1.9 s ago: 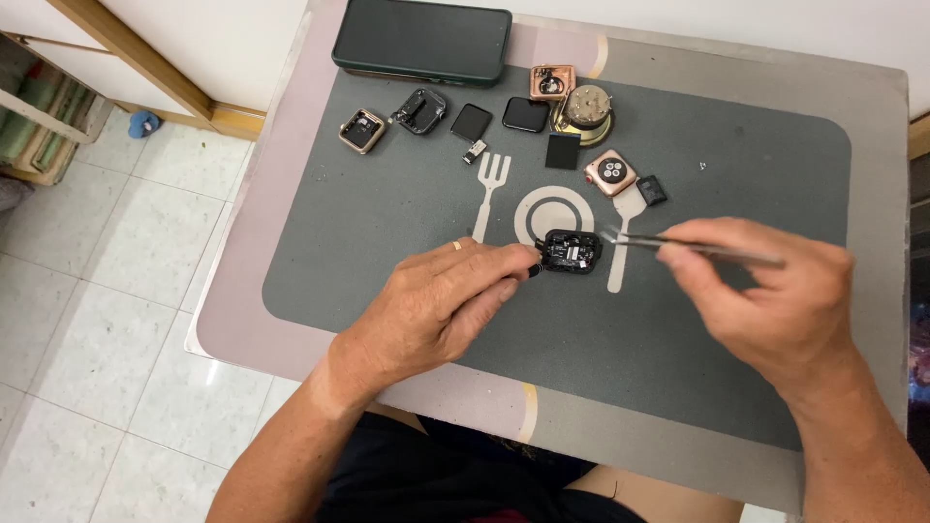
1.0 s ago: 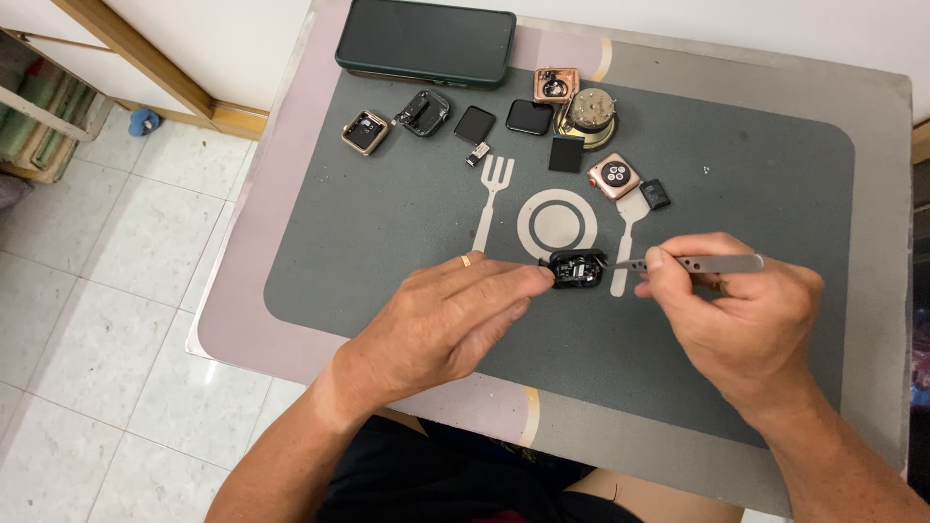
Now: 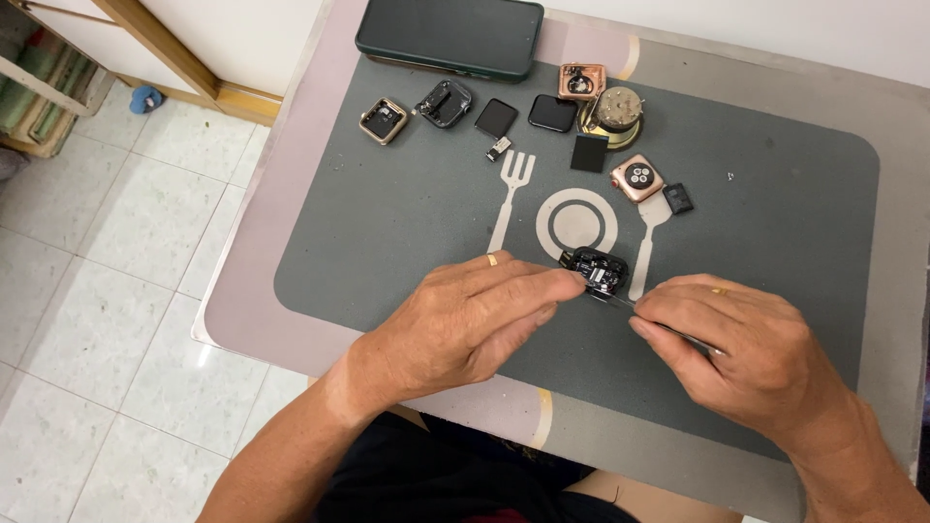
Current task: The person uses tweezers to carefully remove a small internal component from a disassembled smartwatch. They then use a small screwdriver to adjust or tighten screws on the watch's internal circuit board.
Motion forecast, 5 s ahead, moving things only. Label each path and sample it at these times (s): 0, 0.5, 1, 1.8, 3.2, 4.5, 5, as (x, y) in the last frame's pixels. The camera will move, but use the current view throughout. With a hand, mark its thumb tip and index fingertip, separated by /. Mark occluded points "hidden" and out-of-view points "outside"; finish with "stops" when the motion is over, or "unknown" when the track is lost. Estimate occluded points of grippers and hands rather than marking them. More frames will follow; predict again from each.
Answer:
open black smartwatch body with circuit board: (596, 272) (603, 273) (606, 269) hidden (619, 277) (621, 279) (628, 284)
left hand: (547, 308)/(573, 280) (565, 310)/(595, 283) (601, 308)/(660, 301) (578, 277)/(588, 296) (601, 282)/(571, 314) (588, 287)/(571, 309) (593, 298)/(593, 299)

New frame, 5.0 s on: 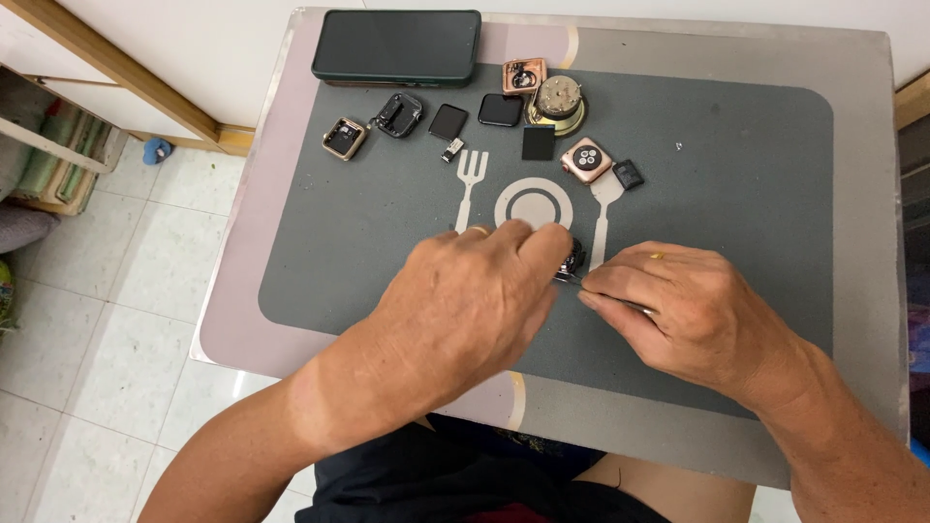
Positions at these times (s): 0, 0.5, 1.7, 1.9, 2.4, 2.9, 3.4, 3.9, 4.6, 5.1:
left hand: (540, 276)/(532, 275) (492, 281)/(514, 306) (547, 269)/(516, 284) (510, 292)/(530, 298) (558, 268)/(513, 287) (496, 290)/(522, 303) (556, 289)/(503, 284) (493, 299)/(518, 307) (525, 270)/(518, 297) (542, 275)/(501, 298)

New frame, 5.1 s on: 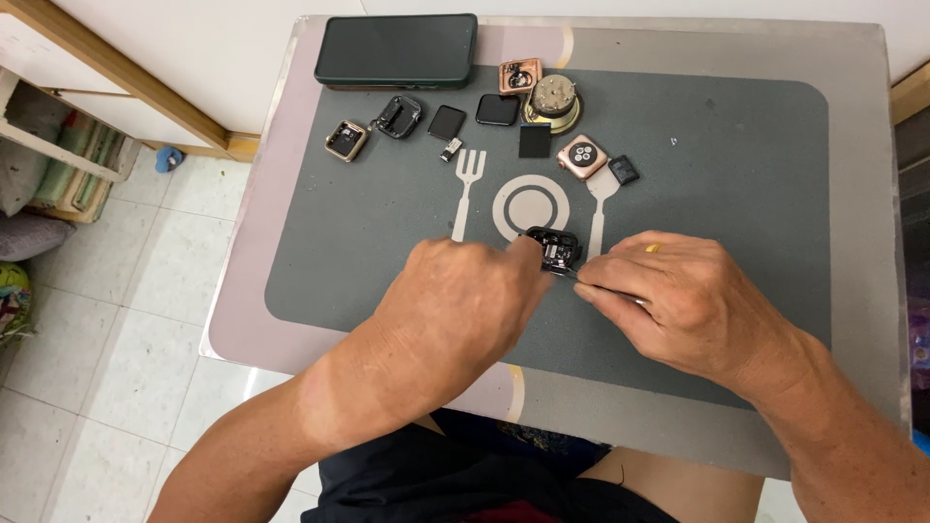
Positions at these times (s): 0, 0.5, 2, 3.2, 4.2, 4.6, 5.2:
left hand: (538, 271)/(497, 293) (555, 269)/(501, 274) (552, 279)/(502, 280) (500, 293)/(523, 299) (526, 268)/(512, 291) (539, 260)/(506, 293) (478, 300)/(506, 303)

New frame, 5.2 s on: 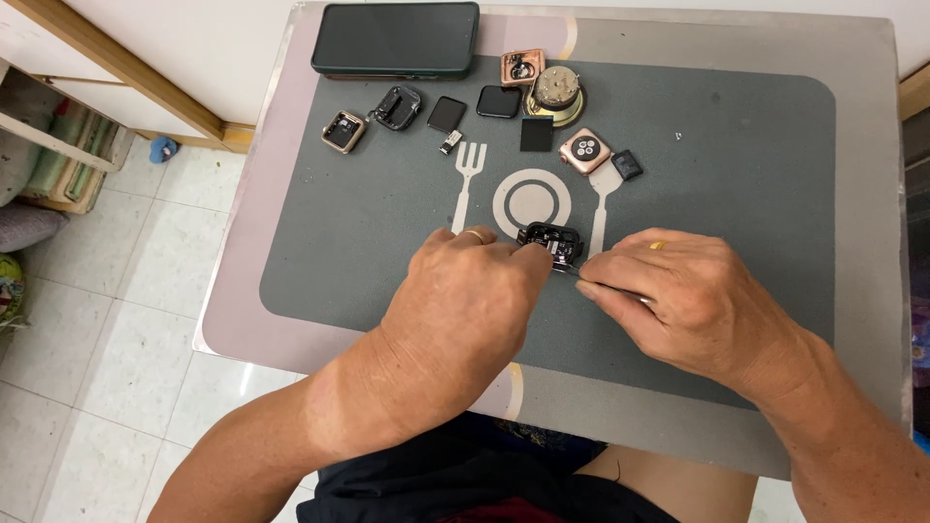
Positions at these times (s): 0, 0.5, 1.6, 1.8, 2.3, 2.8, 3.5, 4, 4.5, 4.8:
left hand: (478, 296)/(506, 299) (551, 262)/(512, 280) (506, 287)/(521, 298) (501, 275)/(518, 291) (507, 288)/(528, 291) (484, 297)/(510, 303) (522, 280)/(544, 286) (516, 294)/(548, 297) (501, 293)/(525, 303) (507, 268)/(517, 292)

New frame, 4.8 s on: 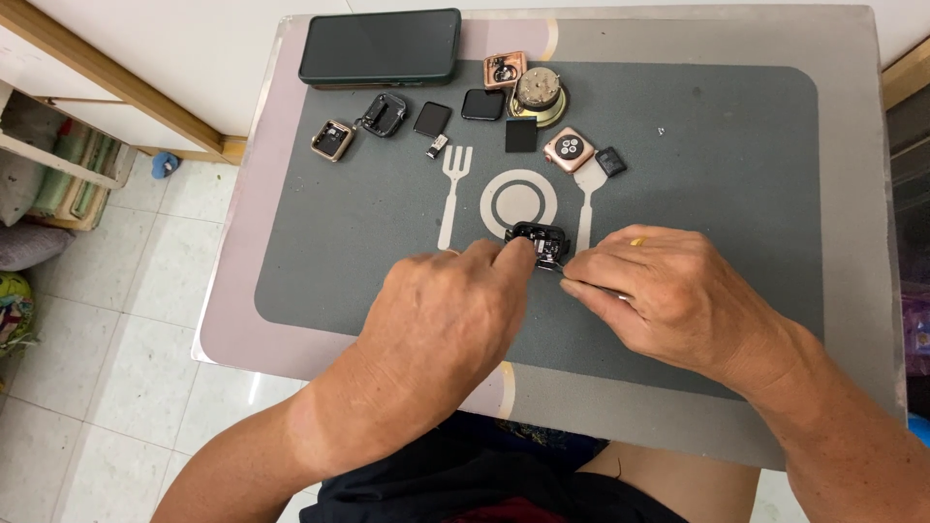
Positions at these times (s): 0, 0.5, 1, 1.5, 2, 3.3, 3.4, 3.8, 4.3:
metal tweezers: (590, 282) (589, 282) (589, 282) (591, 282) (591, 283) (607, 259) (615, 255) (589, 275) (586, 281)
left hand: (489, 267)/(499, 290) (464, 295)/(489, 299) (533, 282)/(480, 294) (479, 270)/(494, 280) (468, 285)/(484, 297) (499, 270)/(548, 242) (506, 260)/(543, 238) (500, 265)/(547, 235) (504, 254)/(543, 217)
right hand: (565, 279)/(574, 280) (568, 280)/(576, 284) (566, 278)/(579, 286) (566, 282)/(573, 279) (567, 279)/(575, 280) (581, 263)/(586, 255) (584, 255)/(587, 253) (562, 270)/(567, 262) (559, 271)/(564, 265)

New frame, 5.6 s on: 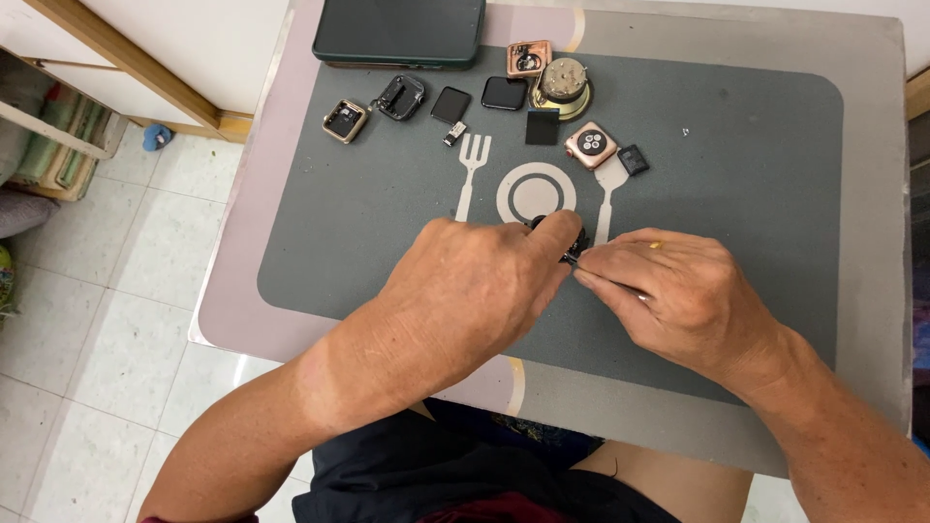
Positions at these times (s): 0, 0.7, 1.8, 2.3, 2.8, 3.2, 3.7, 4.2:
left hand: (556, 263)/(539, 256) (509, 282)/(537, 286) (508, 284)/(527, 292) (490, 273)/(517, 278) (496, 275)/(516, 289) (488, 280)/(513, 290) (500, 278)/(524, 284) (533, 265)/(504, 284)

